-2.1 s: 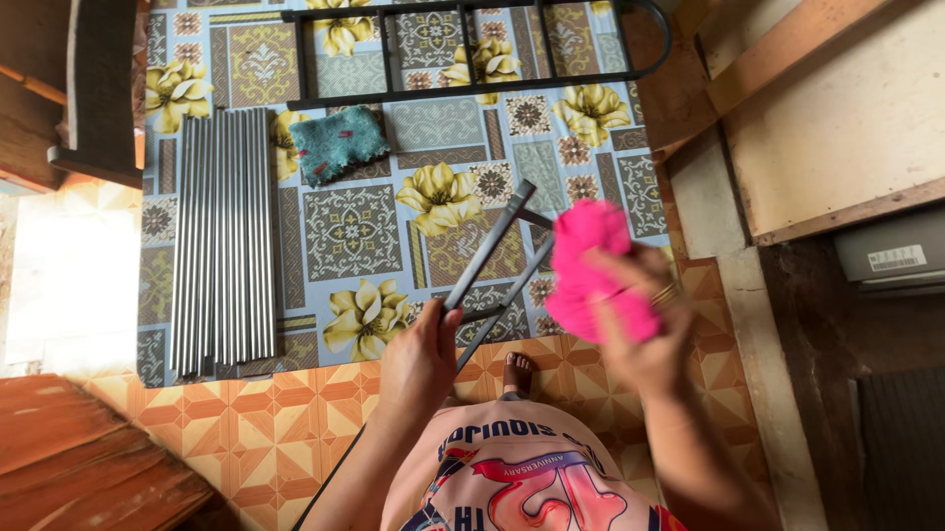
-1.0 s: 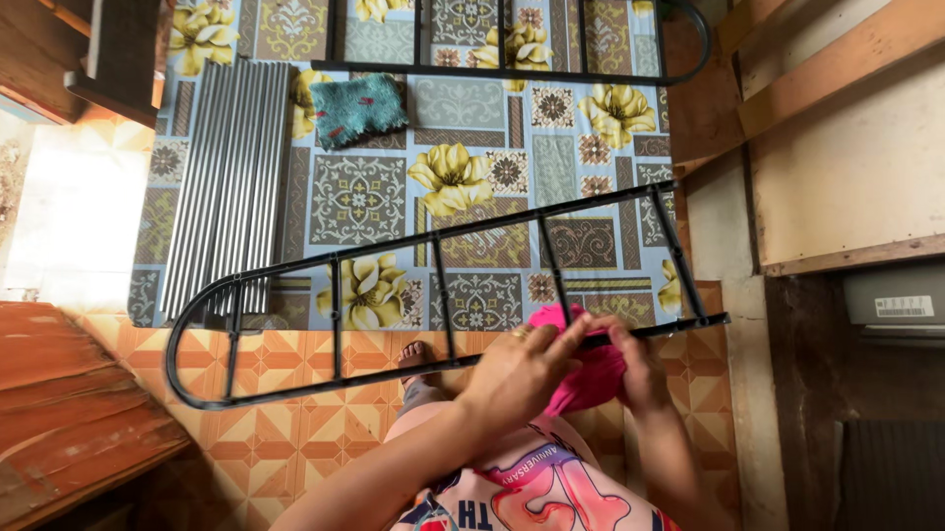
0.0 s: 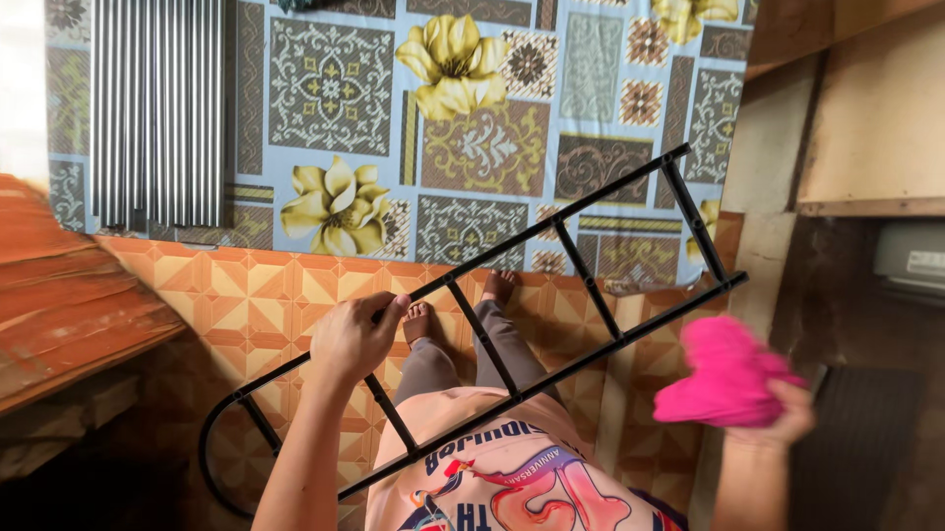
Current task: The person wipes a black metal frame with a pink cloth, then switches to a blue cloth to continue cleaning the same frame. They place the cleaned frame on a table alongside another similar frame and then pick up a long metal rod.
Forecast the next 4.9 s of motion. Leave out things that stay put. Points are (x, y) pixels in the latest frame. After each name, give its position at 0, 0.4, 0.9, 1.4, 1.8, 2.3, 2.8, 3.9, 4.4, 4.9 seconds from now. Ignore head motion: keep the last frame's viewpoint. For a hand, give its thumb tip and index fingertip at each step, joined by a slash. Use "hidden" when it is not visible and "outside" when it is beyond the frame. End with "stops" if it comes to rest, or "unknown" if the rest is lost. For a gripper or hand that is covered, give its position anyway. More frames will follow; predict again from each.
black ladder-shaped metal frame: (470, 347) (472, 382) (437, 411) (379, 475) (435, 488) (539, 329) (454, 338) (444, 380) (460, 401) (459, 369)
pink cloth: (727, 376) (487, 297) (602, 289) (709, 354) outside (524, 417) (518, 419) (501, 330) (276, 364) (424, 343)
left hand: (407, 299)/(397, 310) (428, 323)/(416, 329) (395, 358)/(375, 370) (336, 422)/(320, 425) outside (278, 424)/(230, 404) (196, 386)/(221, 361) (222, 425)/(247, 401) (241, 419)/(264, 415) (216, 374)/(246, 358)
right hand: (759, 376)/(749, 339) (492, 324)/(485, 307) (601, 305)/(597, 302) (704, 350)/(713, 342) outside/(545, 523) (565, 406)/(558, 389) (540, 407)/(537, 380) (479, 279)/(488, 270) (253, 365)/(254, 345) (419, 343)/(424, 309)

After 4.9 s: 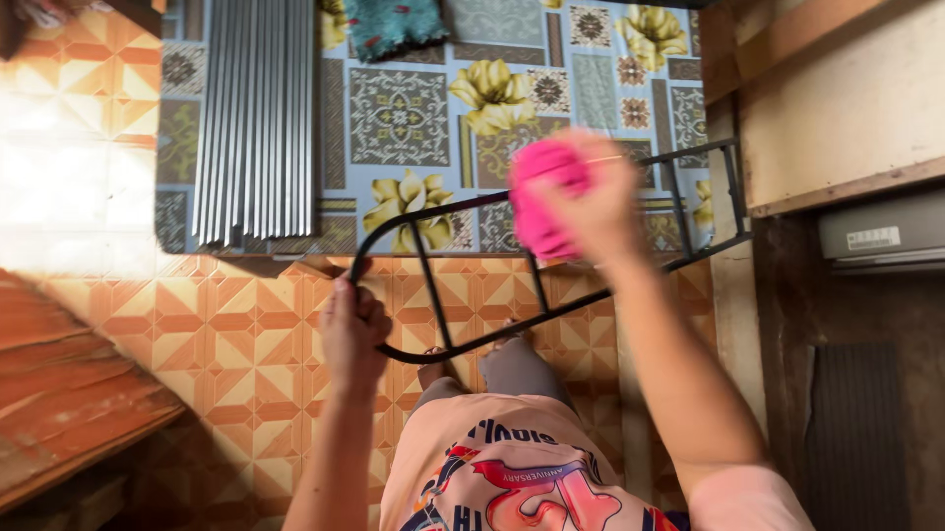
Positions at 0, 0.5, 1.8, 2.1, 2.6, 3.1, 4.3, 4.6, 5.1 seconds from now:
black ladder-shaped metal frame: (558, 246) (572, 204) (584, 150) stops
pink cloth: (546, 198) (753, 263) (627, 170) (614, 139) (502, 117) (696, 129) (703, 127) (654, 122) (660, 122)
left hand: (342, 280)/(365, 267) (357, 178)/(360, 191) (493, 155)/(430, 126) (506, 156)/(432, 127) (524, 170)/(434, 122) stops
right hand: (546, 193)/(544, 171) (817, 255)/(774, 216) (617, 184)/(636, 149) (599, 151)/(610, 119) (495, 134)/(486, 116) (703, 142)/(699, 121) (709, 131)/(702, 117) (675, 134)/(657, 121) (671, 135)/(658, 131)

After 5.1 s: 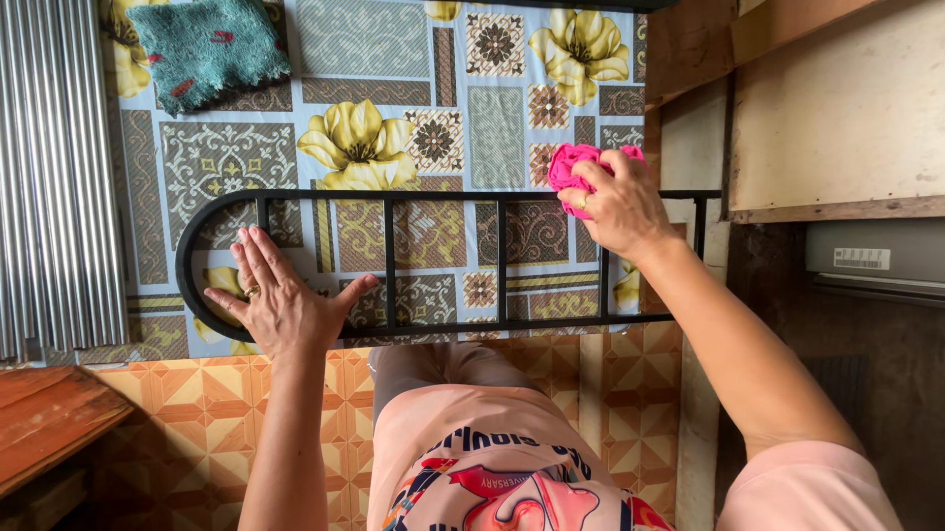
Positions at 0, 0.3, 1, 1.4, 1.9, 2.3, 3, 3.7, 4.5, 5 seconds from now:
pink cloth: (583, 176) (592, 174) (610, 236) (576, 170) (530, 87) (530, 87) (530, 87) (530, 61) (427, 70) (427, 70)
teal-blue cloth with red marks: (210, 50) (210, 50) (210, 50) (210, 50) (214, 43) (290, 96) (502, 250) (632, 238) (598, 191) (566, 196)
left hand: (377, 281)/(248, 228) (376, 283)/(246, 229) (372, 283)/(240, 232) (354, 272)/(249, 231) (313, 276)/(249, 232) (257, 216)/(239, 178) (501, 256)/(501, 241) (541, 101)/(566, 87) (531, 230)/(513, 178) (513, 228)/(495, 178)
right hand: (587, 207)/(570, 202) (588, 204)/(569, 199) (604, 249)/(633, 183) (575, 160)/(578, 124) (273, 41)/(309, 24) (329, 102)/(317, 86) (515, 265)/(507, 229) (632, 239)/(618, 222) (597, 219)/(600, 187) (584, 198)/(572, 196)

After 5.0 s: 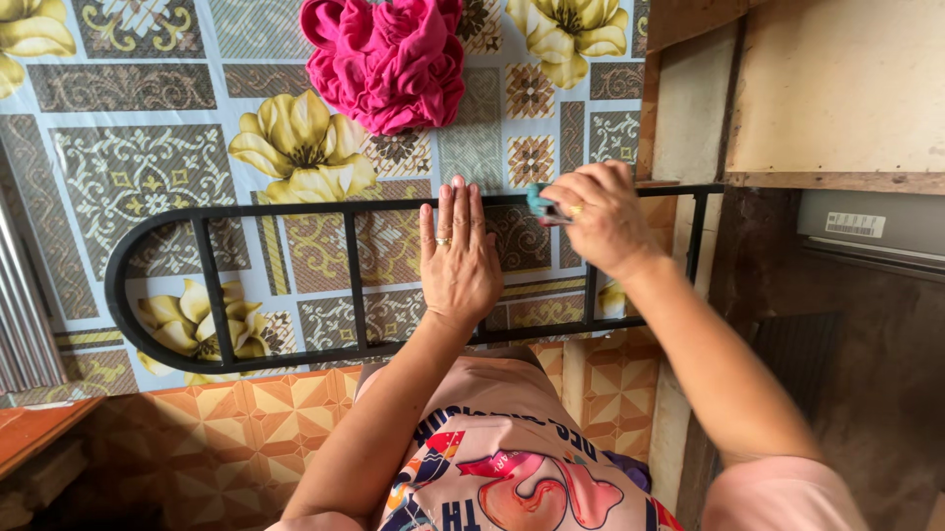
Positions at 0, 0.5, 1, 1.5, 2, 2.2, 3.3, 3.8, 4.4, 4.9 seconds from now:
pink cloth: (385, 60) (385, 60) (385, 60) (385, 60) (385, 60) (385, 60) (385, 60) (385, 60) (365, 57) (515, 193)
teal-blue cloth with red marks: (546, 204) (546, 210) (556, 202) (587, 198) (619, 183) (704, 219) (566, 181) (578, 101) (582, 44) (582, 44)
left hand: (490, 237)/(467, 184) (487, 236)/(465, 184) (487, 237)/(465, 183) (487, 235)/(466, 184) (488, 232)/(465, 184) (495, 253)/(483, 219) (481, 278)/(478, 228) (486, 275)/(474, 227) (498, 275)/(461, 217) (498, 259)/(425, 176)
right hand: (568, 198)/(555, 196) (568, 209)/(550, 206) (570, 205)/(560, 198) (597, 203)/(580, 189) (623, 192)/(623, 183) (699, 210)/(693, 190) (569, 194)/(568, 176) (567, 117)/(570, 86) (335, 100)/(325, 44) (510, 202)/(515, 187)

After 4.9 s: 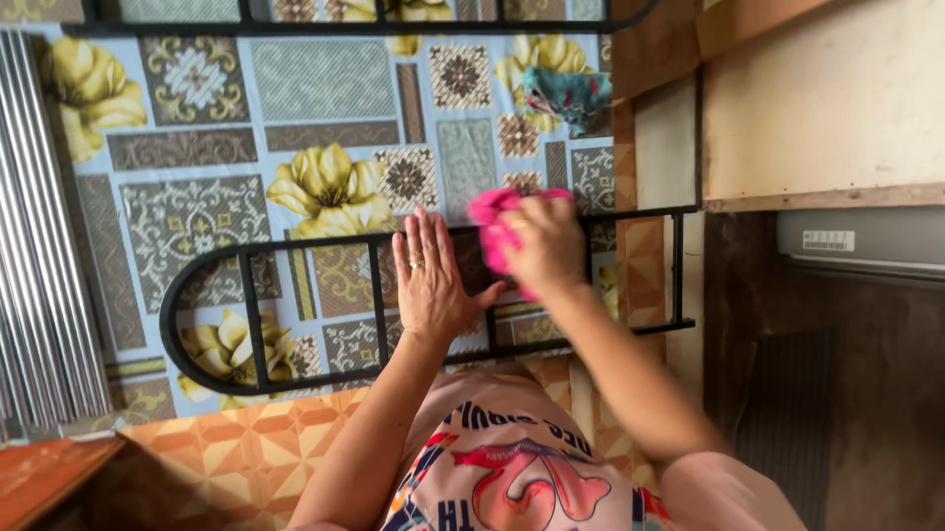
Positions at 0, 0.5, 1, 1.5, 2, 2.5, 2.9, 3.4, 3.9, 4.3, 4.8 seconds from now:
pink cloth: (511, 230) (514, 222) (509, 219) (549, 229) (557, 234) (555, 233) (588, 244) (596, 219) (698, 206) (639, 214) (656, 243)
left hand: (499, 289)/(431, 218) (502, 288)/(431, 214) (498, 285)/(432, 210) (497, 283)/(430, 207) (497, 282)/(427, 208) (497, 281)/(428, 208) (501, 275)/(440, 210) (491, 259)/(502, 217) stops
right hand: (507, 238)/(511, 224) (498, 235)/(495, 219) (520, 233)/(504, 219) (548, 232)/(535, 219) (556, 230)/(545, 208) (556, 219)/(554, 204) (566, 279)/(602, 232) (595, 238)/(606, 217) (678, 225)/(697, 213) (649, 235)/(654, 212) (652, 263)/(670, 228)

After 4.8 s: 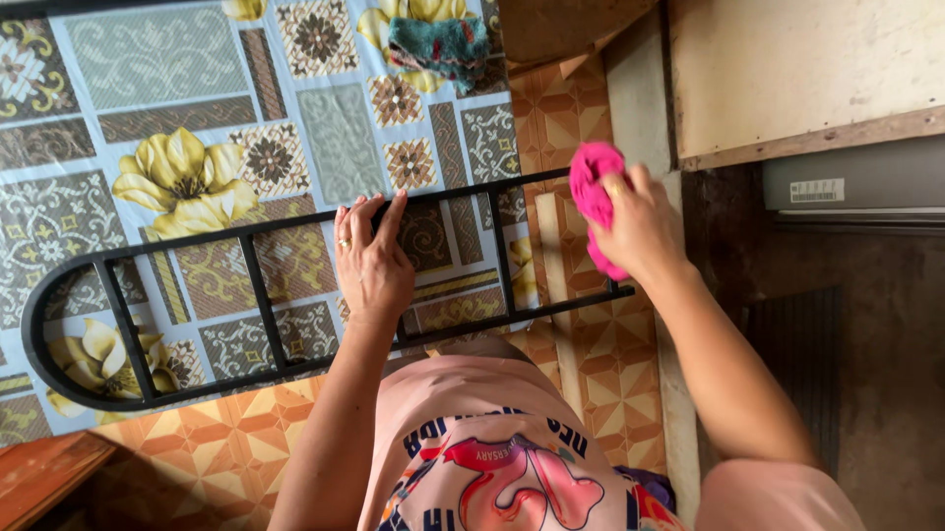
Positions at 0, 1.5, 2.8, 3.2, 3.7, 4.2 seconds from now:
pink cloth: (598, 199) (300, 117) (302, 136) stops
teal-blue cloth with red marks: (439, 47) (439, 47) (653, 313) (624, 301) (484, 346) hidden
left hand: (386, 236)/(400, 190) (243, 339)/(242, 319) (342, 391)/(285, 315) (338, 386)/(282, 316) (330, 392)/(272, 319) (245, 386)/(248, 337)
right hand: (589, 223)/(605, 180) (305, 179)/(275, 109) (674, 317)/(663, 298) (642, 303)/(624, 289) (508, 337)/(484, 337) (300, 416)/(272, 410)

